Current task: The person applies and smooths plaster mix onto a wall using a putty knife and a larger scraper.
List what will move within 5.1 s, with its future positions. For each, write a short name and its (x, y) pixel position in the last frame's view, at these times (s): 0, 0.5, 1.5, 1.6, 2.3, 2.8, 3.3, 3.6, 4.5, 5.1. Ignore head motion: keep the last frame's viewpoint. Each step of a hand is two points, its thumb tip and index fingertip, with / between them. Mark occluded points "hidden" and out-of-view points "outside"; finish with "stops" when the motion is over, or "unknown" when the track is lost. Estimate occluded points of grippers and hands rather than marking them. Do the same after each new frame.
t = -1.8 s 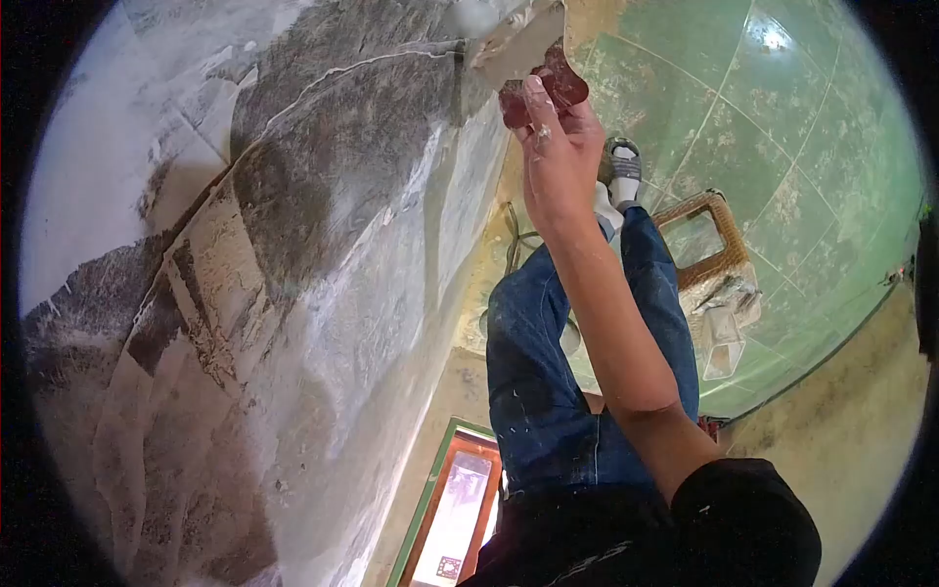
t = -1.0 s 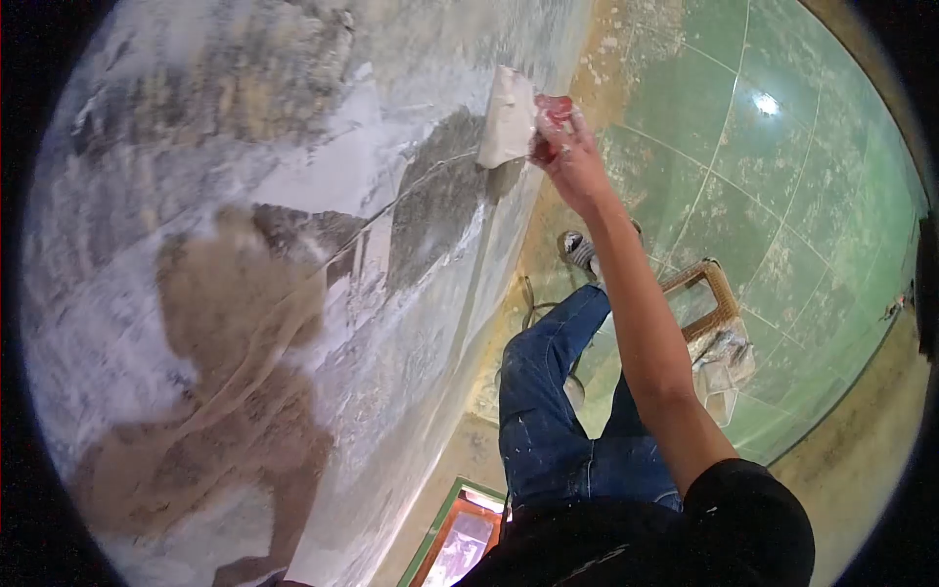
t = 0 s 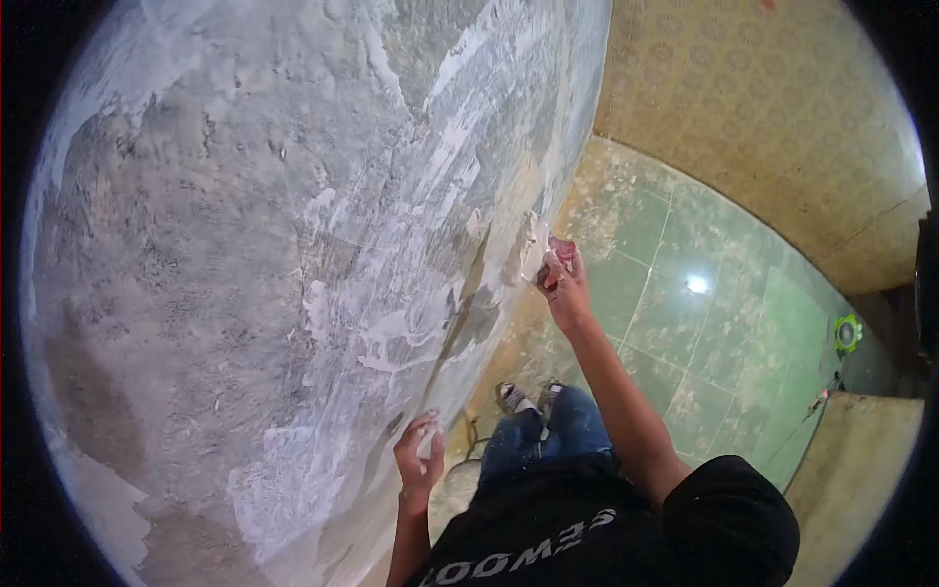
wide red plastic scraper: (543, 252) (488, 214) (472, 221) (475, 223) (507, 202) (440, 297) (468, 298) (399, 364) (461, 329) (388, 373)
left hand: (438, 436)/(438, 426) (499, 413)/(492, 412) (680, 496)/(674, 495) (683, 499)/(677, 498) (671, 510)/(663, 509) (678, 482)/(672, 482) (661, 557)/(655, 556) (645, 575)/(637, 573) (648, 579)/(644, 574) (647, 579)/(645, 572)
right hand: (546, 259)/(552, 244) (504, 214)/(505, 200) (487, 232)/(477, 225) (492, 233)/(482, 226) (519, 211)/(511, 201) (469, 300)/(446, 282) (480, 307)/(473, 290) (421, 365)/(407, 341) (465, 341)/(464, 331) (394, 382)/(386, 371)

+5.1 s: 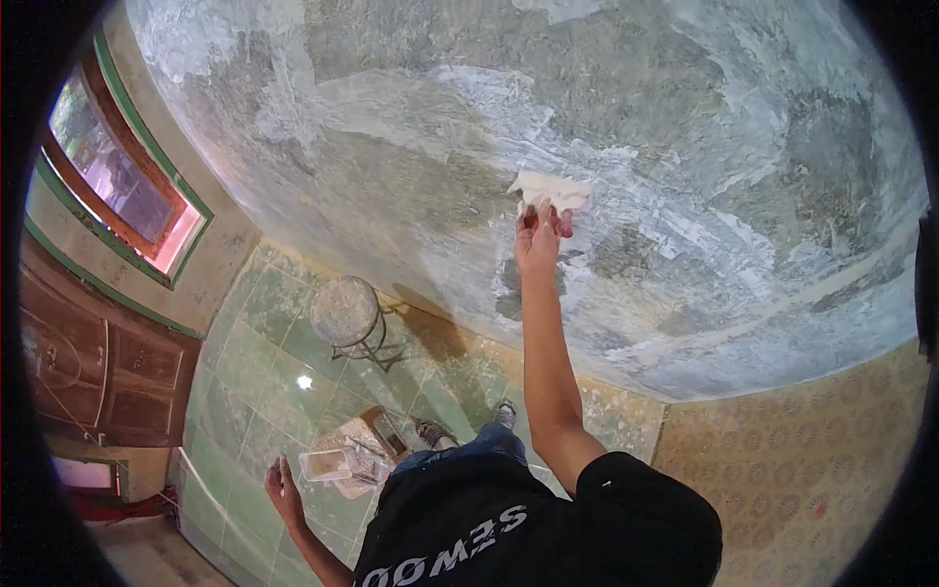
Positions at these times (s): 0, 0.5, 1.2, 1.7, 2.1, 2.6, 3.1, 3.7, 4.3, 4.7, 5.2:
wide red plastic scraper: (552, 200) (588, 227) (583, 114) (461, 235) (494, 285) (421, 390) (300, 554) (327, 516) (321, 495) (325, 490) (322, 482)
narrow metal putty knife: (367, 448) (367, 448) (367, 448) (367, 448) (367, 448) (367, 448) (367, 448) (378, 452) (367, 439) (360, 434) (358, 466)
left hand: (282, 461)/(286, 462) (288, 441)/(289, 439) (308, 400)/(308, 395) (376, 372)/(385, 364) (449, 367)/(457, 364) (428, 427)/(431, 418) (319, 563)/(321, 562) (328, 531)/(333, 530) (314, 507)/(319, 504) (317, 501)/(320, 497) (319, 496)/(321, 492)
right hand: (547, 203)/(551, 199) (582, 230)/(580, 226) (577, 130)/(572, 125) (484, 238)/(469, 235) (508, 296)/(499, 289) (442, 409)/(426, 401) (346, 447)/(339, 459) (368, 453)/(367, 451) (366, 451)/(365, 440) (355, 441)/(360, 440) (348, 466)/(355, 469)

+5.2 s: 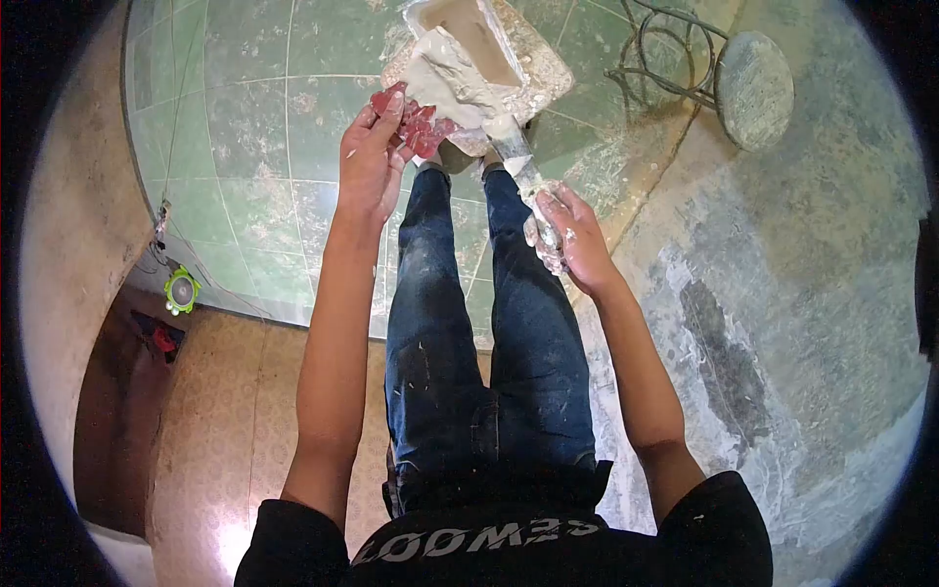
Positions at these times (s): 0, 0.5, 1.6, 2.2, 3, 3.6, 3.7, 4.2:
wide red plastic scraper: (445, 92) (464, 93) (448, 79) (467, 135) (456, 138) (453, 123) (447, 125) (460, 137)
narrow metal putty knife: (527, 179) (535, 157) (542, 159) (582, 142) (544, 172) (572, 159) (605, 149) (565, 168)
left hand: (395, 101)/(406, 89) (434, 94)/(441, 86) (408, 86)/(415, 77) (430, 114)/(436, 109) (439, 93)/(449, 90) (428, 74)/(448, 71) (423, 80)/(442, 77) (431, 98)/(458, 88)
right hand: (543, 195)/(530, 198) (548, 170)/(535, 171) (569, 207)/(565, 182) (602, 156)/(592, 164) (588, 216)/(588, 187) (601, 200)/(603, 177) (613, 201)/(618, 175) (588, 206)/(589, 182)

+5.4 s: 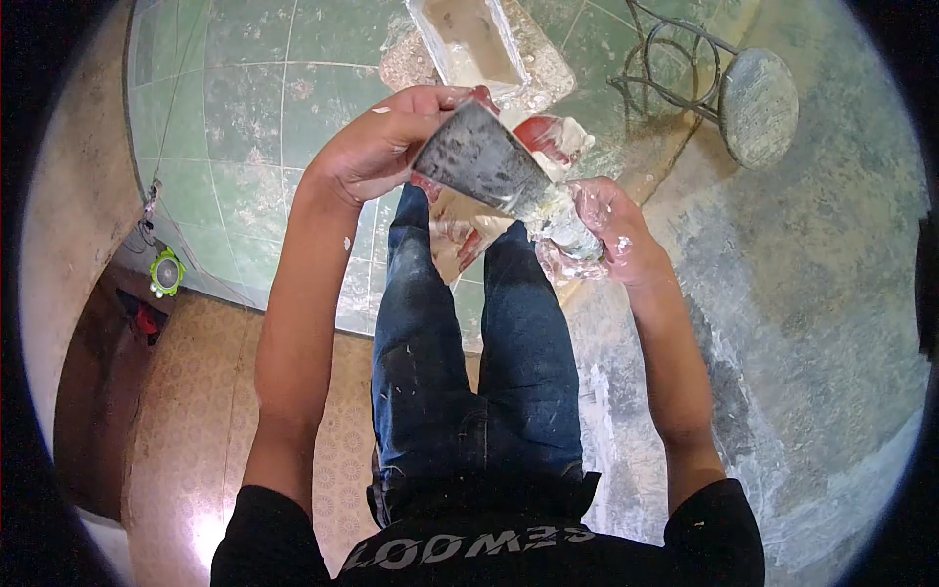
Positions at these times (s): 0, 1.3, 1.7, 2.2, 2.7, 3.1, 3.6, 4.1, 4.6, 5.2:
wide red plastic scraper: (491, 205) (449, 163) (443, 148) (466, 179) (452, 120) (449, 95) (489, 93) (506, 97) (482, 60) (487, 55)
narrow metal putty knife: (514, 183) (547, 158) (594, 151) (543, 165) (616, 169) (557, 174) (584, 205) (591, 228) (598, 213) (591, 216)
left hand: (468, 113)/(490, 106) (436, 112)/(465, 108) (410, 110)/(432, 103) (452, 135)/(478, 126) (422, 85)/(436, 80) (426, 80)/(430, 71) (459, 79)/(466, 72) (469, 68)/(473, 64) (453, 56)/(437, 54) (399, 88)/(390, 99)
right hand: (576, 196)/(544, 207) (553, 208)/(589, 170) (616, 190)/(579, 184) (578, 173)/(542, 195) (624, 216)/(617, 216) (577, 222)/(575, 222) (590, 245)/(591, 246) (602, 264)/(608, 245) (610, 247)/(614, 234) (587, 258)/(582, 249)

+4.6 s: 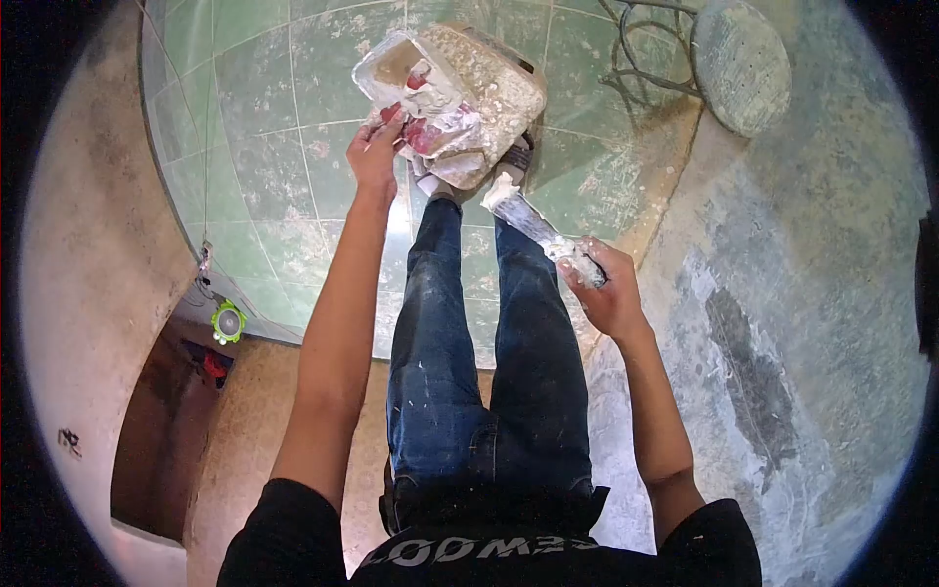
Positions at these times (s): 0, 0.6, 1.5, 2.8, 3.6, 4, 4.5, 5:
narrow metal putty knife: (544, 235) (534, 240) (663, 514) (751, 455) (774, 430) (775, 423) stops
left hand: (401, 115)/(393, 115) (363, 157)/(365, 164) (555, 350)/(537, 331) (805, 578)/(808, 582) (808, 555)/(799, 572) (823, 557)/(814, 574) unknown
right hand: (561, 266)/(565, 252) (536, 281)/(535, 273) (636, 524)/(651, 516) (742, 460)/(739, 453) (768, 433)/(766, 426) (769, 427)/(767, 419) stops

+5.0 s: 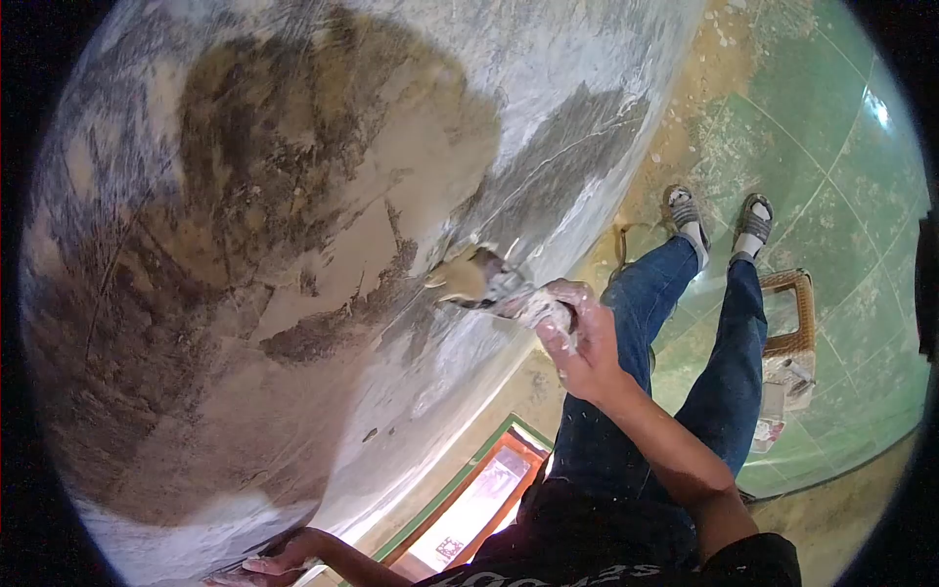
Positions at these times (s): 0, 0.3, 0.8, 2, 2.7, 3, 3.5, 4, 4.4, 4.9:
narrow metal putty knife: (506, 291) (547, 276) (530, 284) (561, 240) (541, 222) (553, 209) (574, 206) (575, 199) (587, 190) (581, 190)
left hand: (246, 553)/(228, 553) (263, 549)/(238, 557) (263, 549)/(238, 559) (265, 549)/(250, 560) (259, 546)/(237, 560) (260, 561)/(231, 561) (257, 556)/(227, 556) (255, 552)/(228, 555) (250, 550)/(225, 552) (243, 548)/(221, 550)
right hand: (540, 322)/(547, 290) (555, 306)/(561, 280) (547, 312)/(557, 281) (559, 282)/(575, 254) (560, 271)/(562, 247) (574, 257)/(570, 239) (589, 250)/(583, 239) (588, 249)/(583, 239) (598, 239)/(593, 229) (597, 243)/(587, 239)

